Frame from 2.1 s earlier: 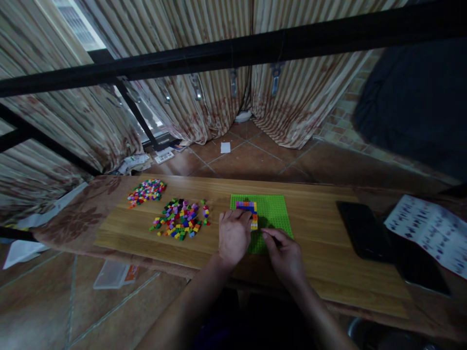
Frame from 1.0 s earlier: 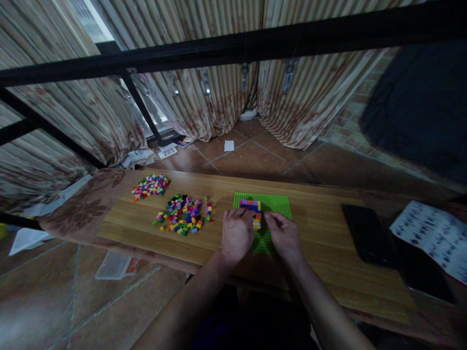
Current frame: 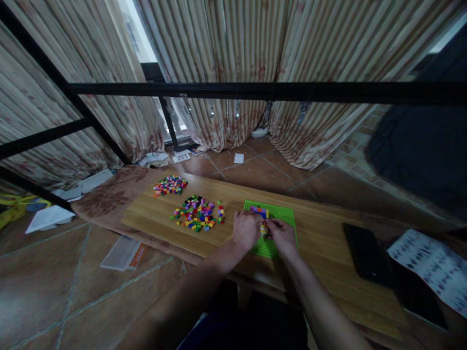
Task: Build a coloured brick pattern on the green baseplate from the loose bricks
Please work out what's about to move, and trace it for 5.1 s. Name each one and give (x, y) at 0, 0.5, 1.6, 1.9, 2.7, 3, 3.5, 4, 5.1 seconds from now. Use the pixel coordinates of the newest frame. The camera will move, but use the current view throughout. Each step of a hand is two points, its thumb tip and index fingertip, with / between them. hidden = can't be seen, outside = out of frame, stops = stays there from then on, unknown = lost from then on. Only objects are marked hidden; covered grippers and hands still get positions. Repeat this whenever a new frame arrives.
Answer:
yellow brick: hidden hidden (211, 226) (214, 230) (226, 244) (244, 242) (260, 220) (258, 220) hidden
left hand: (259, 222)/(263, 226) (235, 222)/(241, 220) (199, 236)/(202, 228) (199, 236)/(203, 229) (226, 242)/(226, 239) (244, 242)/(244, 234) (254, 234)/(257, 223) (258, 229)/(263, 221) (259, 233)/(263, 222)
right hand: (266, 218)/(265, 221) (267, 216)/(266, 220) (214, 229)/(208, 224) (212, 231)/(209, 228) (226, 247)/(222, 244) (244, 246)/(242, 243) (262, 223)/(258, 221) (258, 222)/(255, 218) (262, 217)/(267, 215)

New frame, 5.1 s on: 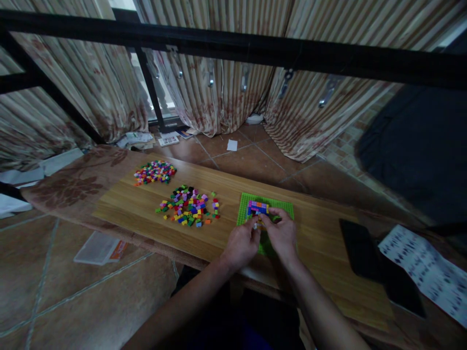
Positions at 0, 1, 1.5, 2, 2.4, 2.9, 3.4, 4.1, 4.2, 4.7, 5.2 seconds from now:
orange brick: (208, 221) (208, 221) (219, 228) (231, 236) (249, 237) (256, 217) hidden hidden hidden hidden hidden
left hand: (260, 231)/(263, 219) (202, 239)/(207, 229) (198, 235)/(201, 227) (233, 238)/(232, 237) (248, 237)/(248, 233) (249, 232)/(256, 221) (249, 231)/(257, 216) (252, 233)/(259, 218) (252, 235)/(260, 220) (203, 243)/(208, 231) (191, 245)/(198, 231)
right hand: (262, 214)/(267, 211) (225, 233)/(222, 229) (209, 226)/(206, 228) (232, 239)/(228, 237) (250, 240)/(247, 240) (257, 218)/(258, 224) (260, 219)/(262, 223) (260, 224)/(255, 216) (260, 224)/(255, 216) (233, 246)/(225, 239) (199, 228)/(202, 226)

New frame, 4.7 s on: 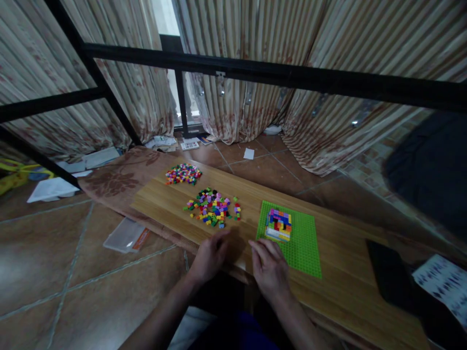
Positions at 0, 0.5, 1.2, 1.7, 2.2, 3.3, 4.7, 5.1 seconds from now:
light blue brick: (222, 226) (222, 226) (246, 244) (273, 241) (278, 222) hidden hidden hidden
left hand: (227, 243)/(232, 232) (216, 243)/(221, 231) (248, 241)/(246, 250) (275, 240)/(273, 245) (267, 232)/(269, 230) (266, 240)/(277, 227) (213, 231)/(216, 223) (209, 229)/(212, 221)
right hand: (257, 249)/(249, 241) (222, 228)/(225, 227) (247, 249)/(242, 244) (272, 245)/(271, 236) (281, 226)/(277, 221) (282, 230)/(276, 223) (276, 259)/(270, 250) (236, 239)/(231, 234)

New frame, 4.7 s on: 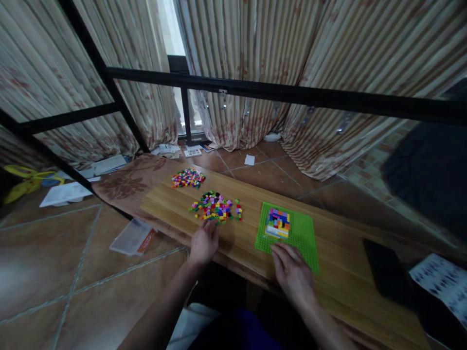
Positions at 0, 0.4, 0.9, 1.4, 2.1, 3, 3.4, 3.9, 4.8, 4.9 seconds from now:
left hand: (216, 230)/(219, 223) (212, 228)/(215, 222) (214, 228)/(217, 221) (253, 238)/(260, 232) (258, 235)/(265, 228) (265, 233)/(275, 222) (265, 232)/(274, 223) (265, 232)/(274, 222) (238, 235)/(245, 225) (229, 233)/(236, 225)
right hand: (275, 254)/(270, 247) (238, 237)/(233, 233) (231, 230)/(227, 232) (279, 227)/(276, 222) (272, 220)/(273, 218) (276, 223)/(274, 217) (277, 225)/(276, 219) (276, 227)/(273, 221) (277, 245)/(272, 238) (265, 256)/(258, 248)

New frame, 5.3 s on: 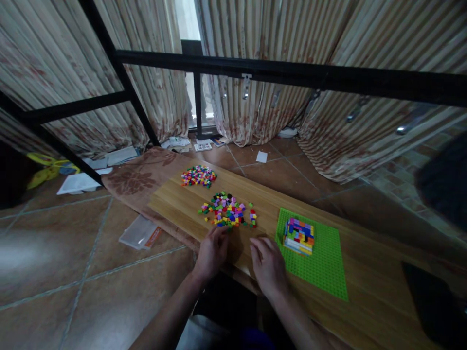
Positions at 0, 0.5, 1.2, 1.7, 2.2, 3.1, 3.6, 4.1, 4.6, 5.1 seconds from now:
orange brick: (245, 223) hidden hidden (285, 259) hidden hidden hidden hidden hidden hidden
left hand: (226, 237)/(232, 229) (225, 238)/(231, 232) (276, 261)/(273, 259) (293, 257)/(288, 253) (282, 248)/(288, 236) (284, 251)/(295, 234) (284, 252)/(297, 237) (258, 258)/(266, 245) (226, 242)/(230, 235) (230, 240)/(233, 232)
right hand: (255, 245)/(248, 239) (238, 227)/(236, 230) (274, 264)/(267, 263) (290, 264)/(285, 259) (294, 236)/(290, 232) (295, 240)/(290, 232) (294, 238)/(289, 234) (284, 261)/(277, 253) (255, 230)/(253, 222) (255, 234)/(248, 231)

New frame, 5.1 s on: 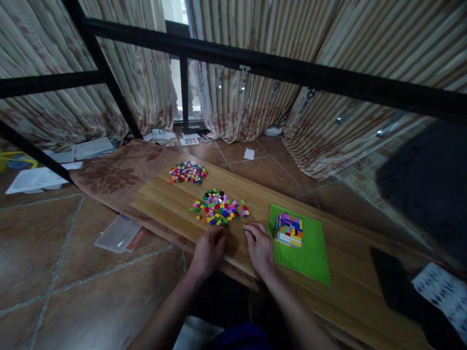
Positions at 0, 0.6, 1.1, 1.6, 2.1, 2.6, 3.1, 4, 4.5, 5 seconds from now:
red brick: hidden hidden (289, 268) (307, 249) (300, 238) (300, 240) (300, 239) (303, 241) (298, 238) (294, 236)
left hand: (224, 238)/(227, 230) (274, 258)/(273, 261) (298, 266)/(289, 262) (293, 253)/(286, 253) (286, 251)/(280, 253) (281, 252)/(276, 254) (283, 252)/(277, 254) (286, 249)/(279, 250) (303, 255)/(294, 247) (288, 248)/(295, 235)
right hand: (249, 231)/(242, 228) (273, 262)/(268, 249) (293, 271)/(288, 268) (315, 253)/(309, 248) (304, 240)/(301, 238) (305, 239)/(303, 237) (305, 236)/(305, 238) (310, 241)/(305, 241) (296, 260)/(289, 257) (304, 241)/(298, 232)

